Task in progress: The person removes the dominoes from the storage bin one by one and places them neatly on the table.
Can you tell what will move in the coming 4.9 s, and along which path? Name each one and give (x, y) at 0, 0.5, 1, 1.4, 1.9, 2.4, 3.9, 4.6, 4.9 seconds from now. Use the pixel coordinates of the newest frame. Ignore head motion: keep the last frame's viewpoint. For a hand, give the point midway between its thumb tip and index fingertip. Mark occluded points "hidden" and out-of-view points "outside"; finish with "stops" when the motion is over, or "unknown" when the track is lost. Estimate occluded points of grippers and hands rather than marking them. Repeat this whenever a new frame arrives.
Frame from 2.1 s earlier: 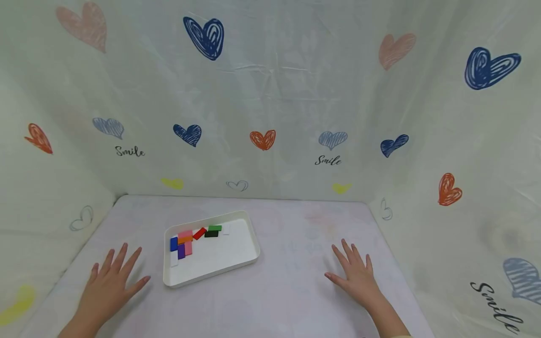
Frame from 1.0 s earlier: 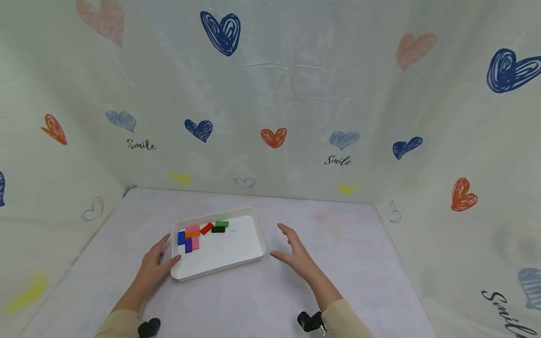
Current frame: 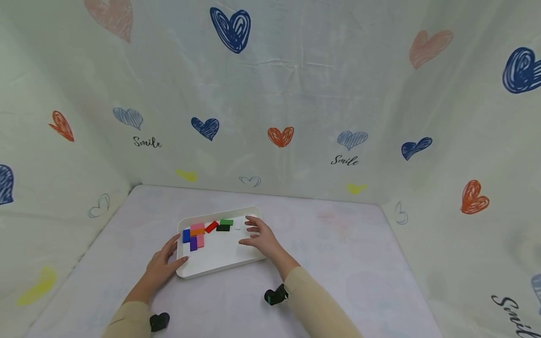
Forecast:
white domino: (238, 224) (238, 224) (238, 224) (238, 224) (237, 227) (237, 230) (289, 235) stops
left hand: (179, 248) (179, 248) (180, 249) (181, 252) (180, 257) (180, 258) (193, 258) (193, 258) unknown
right hand: (239, 230) (235, 229) (235, 230) (235, 228) (233, 231) (233, 233) (287, 238) stops

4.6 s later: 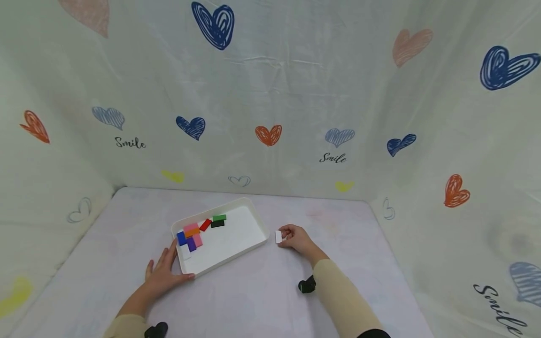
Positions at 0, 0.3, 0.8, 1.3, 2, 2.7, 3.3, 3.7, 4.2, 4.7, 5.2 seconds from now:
right hand: (276, 240) (276, 241) (274, 238) (256, 226) (220, 229) (210, 231) (209, 234) (212, 231) (211, 229) (212, 232) (212, 234)

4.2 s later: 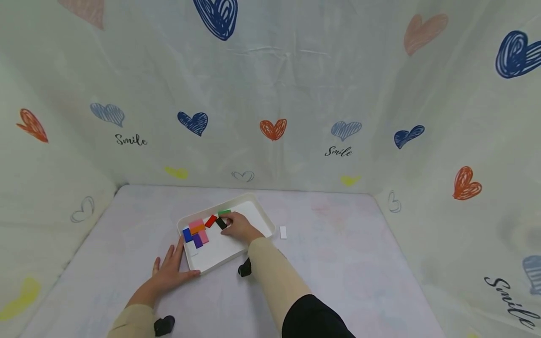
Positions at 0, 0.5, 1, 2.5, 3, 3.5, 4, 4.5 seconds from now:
black domino: (221, 223) (221, 226) (223, 226) (279, 229) (294, 232) stops
left hand: (188, 257) (188, 257) (185, 253) (182, 242) stops
right hand: (216, 226) (216, 229) (216, 230) (272, 233) (290, 236) stops

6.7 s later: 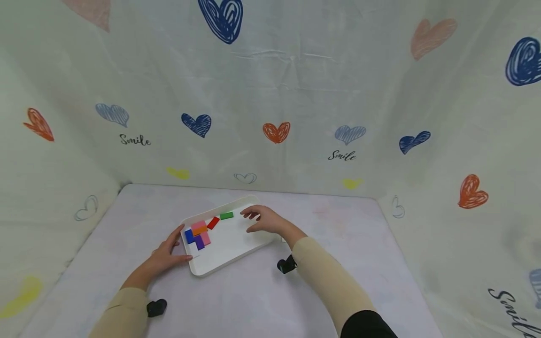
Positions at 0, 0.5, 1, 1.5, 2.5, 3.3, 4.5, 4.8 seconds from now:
green domino: (227, 216) (227, 216) (227, 216) (226, 216) (225, 224) (229, 228) (257, 226) (267, 226)
right hand: (241, 224) (227, 224) (220, 224) (219, 224) (220, 226) (221, 232) (249, 231) (260, 230)

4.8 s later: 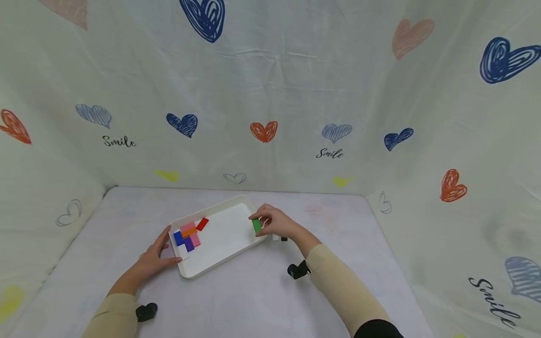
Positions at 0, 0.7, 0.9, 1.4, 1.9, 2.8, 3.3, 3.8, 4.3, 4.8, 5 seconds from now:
green domino: (257, 225) (283, 231) (288, 233) (293, 233) stops
right hand: (250, 229) (276, 234) (281, 236) (286, 236) (287, 235) (288, 236) (287, 235) (287, 226) (255, 224) (229, 232) (221, 234)

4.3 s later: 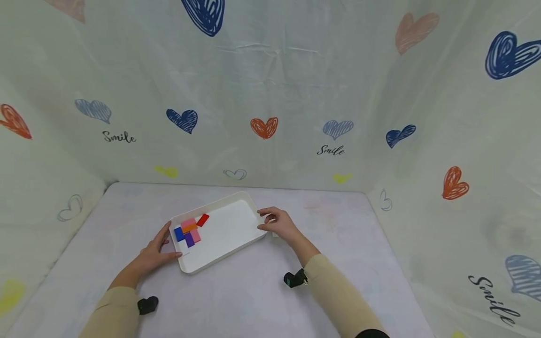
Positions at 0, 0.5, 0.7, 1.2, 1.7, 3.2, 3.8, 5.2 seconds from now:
pink domino: (196, 236) (196, 236) (196, 236) (196, 236) (196, 236) (196, 238) (197, 240) (220, 236)
right hand: (256, 221) (229, 229) (221, 231) (204, 235) (192, 237) (187, 242) (189, 243) (212, 240)

